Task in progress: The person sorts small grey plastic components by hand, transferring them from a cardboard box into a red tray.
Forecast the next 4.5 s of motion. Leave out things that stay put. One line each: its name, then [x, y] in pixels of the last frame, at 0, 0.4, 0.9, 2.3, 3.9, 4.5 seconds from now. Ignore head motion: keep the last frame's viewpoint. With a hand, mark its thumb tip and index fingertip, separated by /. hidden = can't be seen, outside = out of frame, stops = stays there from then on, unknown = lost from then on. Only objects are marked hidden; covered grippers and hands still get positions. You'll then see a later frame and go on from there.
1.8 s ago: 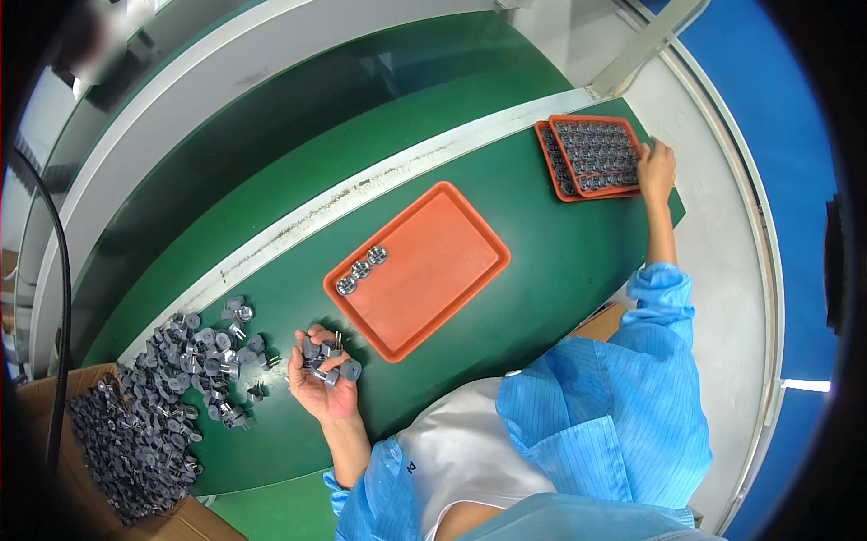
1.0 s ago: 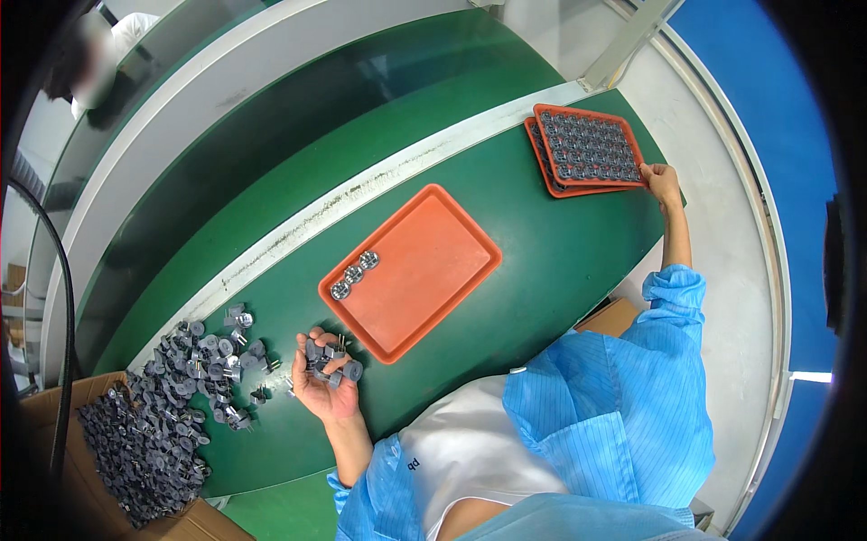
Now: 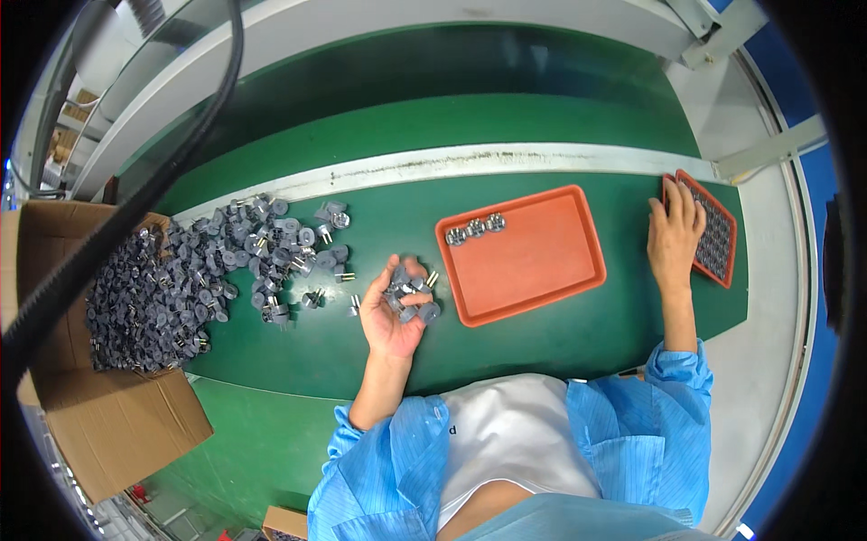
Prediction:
red plastic sorting tray: [522, 256] [522, 256] [521, 257] [491, 256] stops
handful of grey plastic components: [410, 293] [405, 277] [393, 273] [392, 297] [420, 301] [431, 300]
round grey pronged component: hidden hidden hidden [471, 273] [491, 217] [491, 217]
round grey pronged component: hidden hidden hidden hidden [469, 269] [495, 257]
left hand: [384, 273]/[391, 258] [375, 257]/[385, 241] [365, 253]/[371, 237] [369, 273]/[375, 263] [433, 284]/[420, 272] [399, 274]/[435, 256]
right hand: [662, 213]/[662, 203] [666, 205]/[667, 209] [592, 232]/[600, 219] [482, 263]/[475, 256] [482, 282]/[478, 268] [510, 247]/[512, 238]

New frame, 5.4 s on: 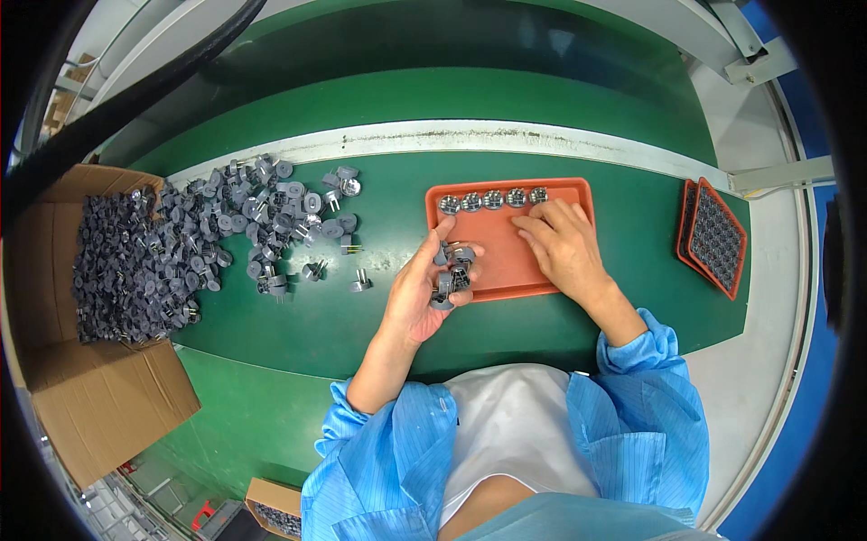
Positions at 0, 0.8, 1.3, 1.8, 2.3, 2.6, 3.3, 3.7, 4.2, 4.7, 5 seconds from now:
handful of grey plastic components: [452, 273] [435, 274] [433, 290] [427, 288] [421, 286] [416, 280] [400, 270] [411, 278] [407, 280] [404, 283] [414, 291]
round grey pronged component: hidden hidden [425, 261] [447, 264] [448, 230] stops
round grey pronged component: hidden hidden hidden hidden [422, 261] [430, 257] [452, 248] stops
round grey pronged component: hidden hidden hidden hidden hidden hidden [398, 268] [422, 275] [459, 283] [460, 267] [451, 263]
round grey pronged component: hidden hidden hidden hidden hidden hidden hidden hidden hidden [402, 279] [423, 280]
left hand: [429, 232]/[455, 222] [403, 241]/[441, 224] [401, 249]/[436, 227] [445, 276]/[442, 234] [416, 263]/[425, 253] [430, 268]/[428, 272] [378, 269]/[389, 244] [424, 278]/[415, 260] [429, 286]/[426, 279] [402, 276]/[413, 253] [446, 290]/[420, 264]
right hand: [528, 231]/[523, 220] [467, 201]/[466, 189] [446, 252]/[446, 239] [451, 259]/[449, 260] [460, 224]/[459, 217] [456, 231]/[459, 221] [466, 244]/[467, 236] [457, 253]/[459, 240] [464, 297]/[460, 274] [474, 276]/[476, 262] [464, 273]/[468, 265]

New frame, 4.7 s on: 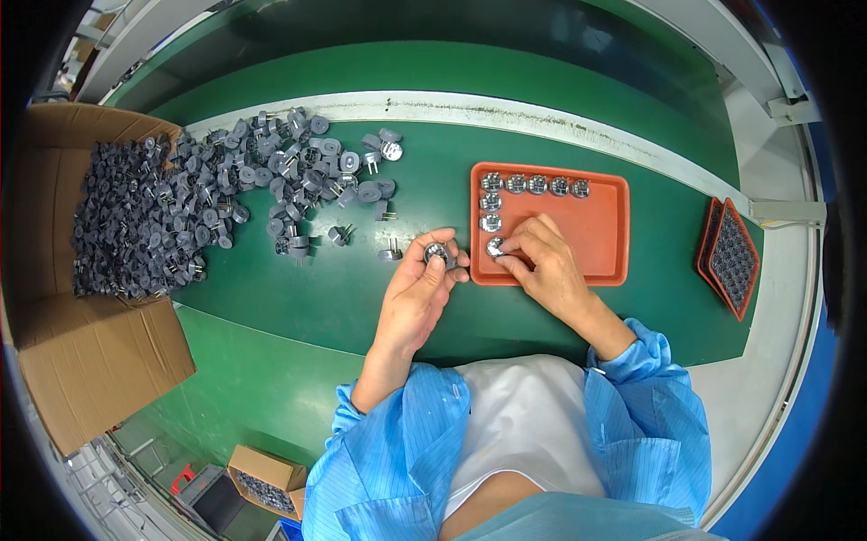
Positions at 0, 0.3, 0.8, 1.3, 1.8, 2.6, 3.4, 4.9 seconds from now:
handful of grey plastic components: hidden hidden hidden hidden hidden hidden [326, 176] [420, 262]
round grey pronged component: [436, 253] [457, 257] [498, 245] [511, 203] stops
round grey pronged component: hidden [439, 275] [447, 263] [460, 248] [480, 254] [516, 226] stops
left hand: [438, 250]/[450, 228] [479, 270]/[455, 240] [483, 270]/[468, 245] [471, 258]/[453, 220] [482, 260]/[472, 235] [403, 166]/[385, 125] [284, 153]/[302, 137] [382, 233]/[402, 210]
right hand: [506, 260]/[511, 245] [497, 255]/[503, 247] [511, 239]/[516, 236] [525, 199]/[530, 195] [506, 238]/[513, 223] [527, 226]/[531, 221] [516, 219]/[521, 208] [520, 238]/[526, 232]

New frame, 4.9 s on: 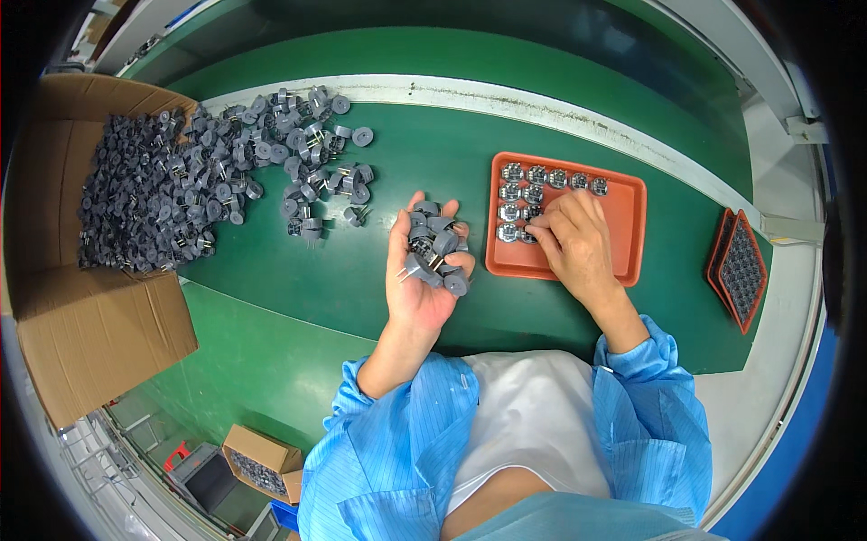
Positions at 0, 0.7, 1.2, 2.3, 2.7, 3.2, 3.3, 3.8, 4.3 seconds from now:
handful of grey plastic components: [435, 248] [445, 247] [435, 246] [411, 238] [432, 235] [427, 216] [413, 207] [414, 212] [430, 214]
round grey pronged component: hidden [486, 280] [503, 258] [506, 254] [506, 254] hidden hidden hidden hidden
round grey pronged component: hidden hidden [456, 283] [490, 291] [529, 256] hidden hidden hidden hidden
round grey pronged component: hidden hidden hidden hidden hidden hidden hidden [442, 236] [461, 241]
left hand: [398, 216]/[420, 194] [407, 218]/[408, 191] [392, 214]/[414, 187] [364, 223]/[385, 183] [388, 208]/[414, 176] [404, 205]/[386, 174] [394, 199]/[370, 170] [361, 205]/[372, 168] [383, 208]/[401, 178]
right hand: [536, 231]/[542, 226] [499, 276]/[491, 261] [515, 256]/[516, 249] [499, 293]/[504, 288] [542, 257]/[544, 248] [475, 272]/[475, 249] [472, 269]/[473, 249] [468, 245]/[473, 222] [477, 274]/[466, 254]

